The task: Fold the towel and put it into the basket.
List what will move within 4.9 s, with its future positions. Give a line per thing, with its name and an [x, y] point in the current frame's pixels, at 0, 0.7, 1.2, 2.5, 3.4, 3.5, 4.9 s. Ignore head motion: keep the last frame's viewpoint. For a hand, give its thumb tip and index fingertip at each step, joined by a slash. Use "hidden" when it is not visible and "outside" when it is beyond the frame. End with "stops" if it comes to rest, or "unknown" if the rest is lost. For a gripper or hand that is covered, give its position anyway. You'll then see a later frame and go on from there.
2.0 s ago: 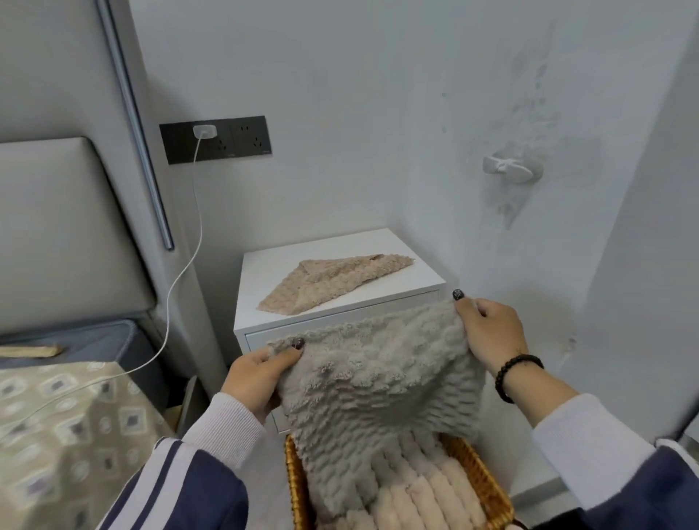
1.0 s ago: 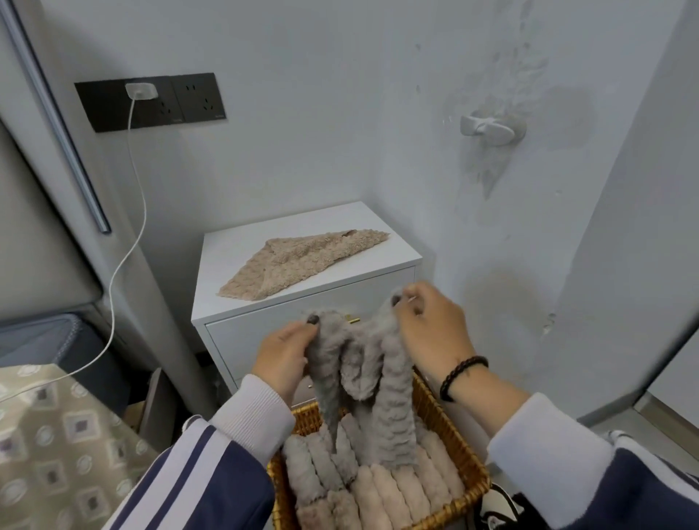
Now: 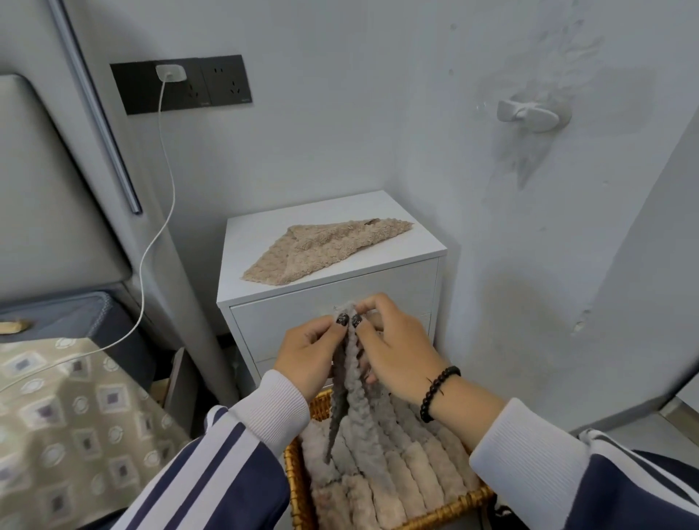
grey fluffy towel: [358, 404] [326, 379] [339, 371] [339, 387] [357, 337] [356, 341] [301, 332]
left hand: [342, 321]/[359, 336] [298, 336]/[319, 325] [281, 324]/[302, 318] [311, 305]/[307, 319] [273, 299]/[281, 311] [285, 303]/[295, 308] [268, 312]/[272, 310]
right hand: [358, 315]/[351, 309] [360, 340]/[350, 323] [365, 303]/[370, 302] [358, 391]/[355, 372] [426, 280]/[445, 301] [411, 283]/[429, 301] [310, 326]/[309, 323]

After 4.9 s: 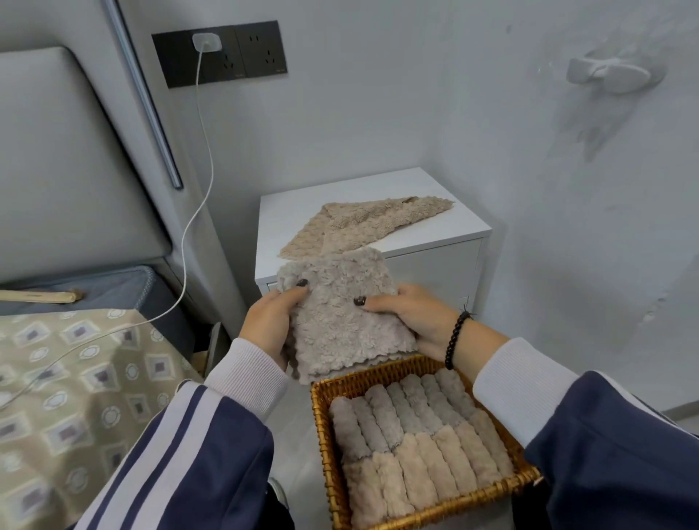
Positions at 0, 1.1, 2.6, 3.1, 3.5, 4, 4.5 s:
grey fluffy towel: [344, 311] [348, 348] [331, 399] [337, 403] [328, 404] [332, 411] [334, 412]
left hand: [311, 289]/[314, 287] [328, 310]/[339, 323] [330, 392]/[315, 386] [349, 419]/[344, 408] [353, 427]/[345, 399] [347, 434]/[346, 402] [343, 437]/[348, 402]
right hand: [353, 305]/[351, 302] [334, 350]/[352, 334] [349, 448]/[344, 437] [355, 443]/[346, 429] [368, 452]/[367, 438] [361, 445]/[354, 431] [361, 450]/[358, 434]

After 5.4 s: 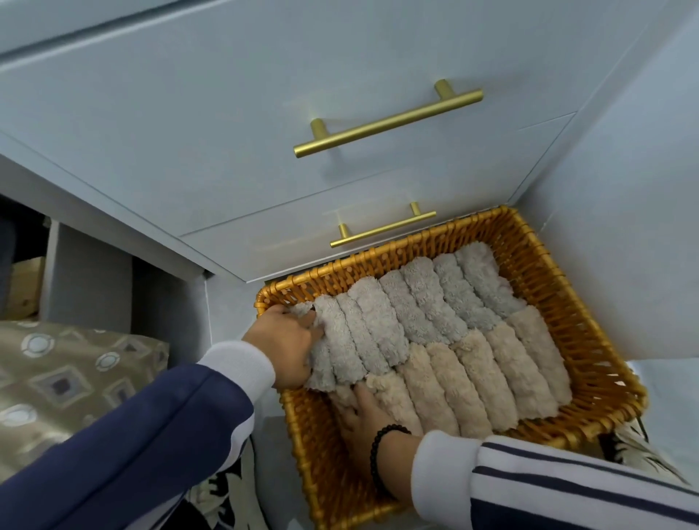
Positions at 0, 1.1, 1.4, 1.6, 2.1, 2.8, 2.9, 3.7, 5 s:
grey fluffy towel: [317, 352] [301, 391] stops
left hand: [312, 356]/[326, 320] [241, 429]/[214, 258] [149, 165]/outside [178, 1]/outside unknown
right hand: [366, 466]/[333, 434] [451, 325]/[439, 292] [530, 260]/[493, 193] [470, 131]/[454, 111] unknown

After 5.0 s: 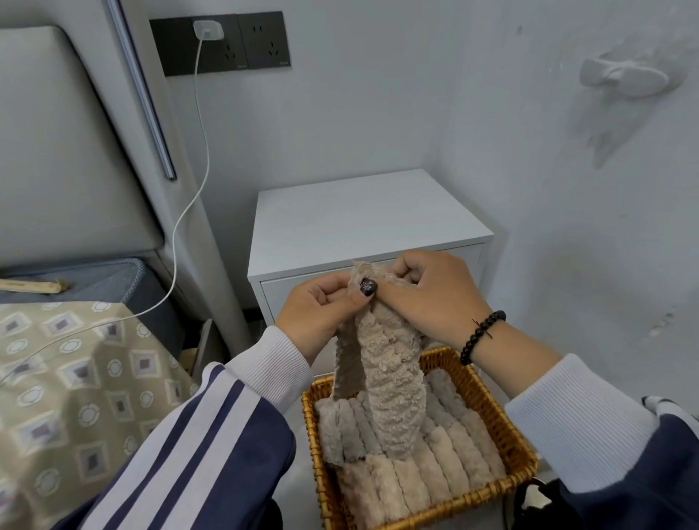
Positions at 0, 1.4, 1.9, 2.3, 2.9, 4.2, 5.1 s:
beige fluffy towel: [382, 361] [396, 378] [361, 332] [372, 332] [372, 331] [369, 308] [346, 324]
left hand: [372, 292]/[377, 281] [387, 311]/[381, 312] [259, 241]/[265, 255] [277, 273]/[286, 278] [360, 288]/[374, 281] [356, 297]/[342, 286] [323, 293]/[331, 292]
right hand: [365, 276]/[389, 288] [370, 328]/[387, 279] [406, 326]/[436, 335] [443, 298]/[459, 307] [393, 295]/[384, 287] [377, 288]/[389, 271] [357, 317]/[366, 281]

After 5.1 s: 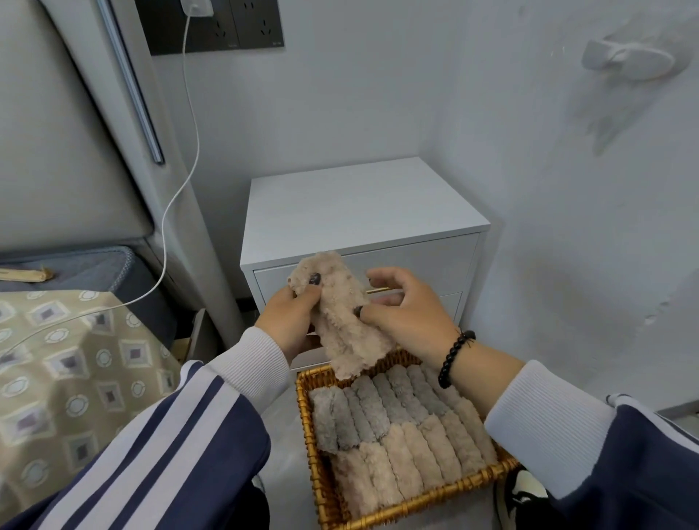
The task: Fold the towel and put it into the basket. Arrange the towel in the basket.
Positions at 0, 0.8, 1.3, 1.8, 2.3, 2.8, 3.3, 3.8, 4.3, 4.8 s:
beige fluffy towel: [341, 313] [345, 368] [332, 408] [347, 470] [333, 464] [336, 471] [325, 470] [321, 472] [325, 487] [325, 487]
left hand: [317, 281]/[326, 280] [348, 373]/[337, 371] [318, 414]/[307, 394] [340, 460]/[342, 449] [341, 459]/[333, 434] [342, 496]/[350, 452] [330, 475]/[330, 441] [337, 485]/[329, 438] [327, 452]/[320, 421] [326, 448]/[330, 427]
right hand: [352, 305]/[361, 269] [338, 397]/[349, 372] [334, 476]/[321, 427] [392, 524]/[390, 509] [374, 524]/[378, 507] [372, 521]/[377, 505] [362, 516]/[368, 498] outside [353, 526]/[359, 513] [359, 507]/[362, 500]

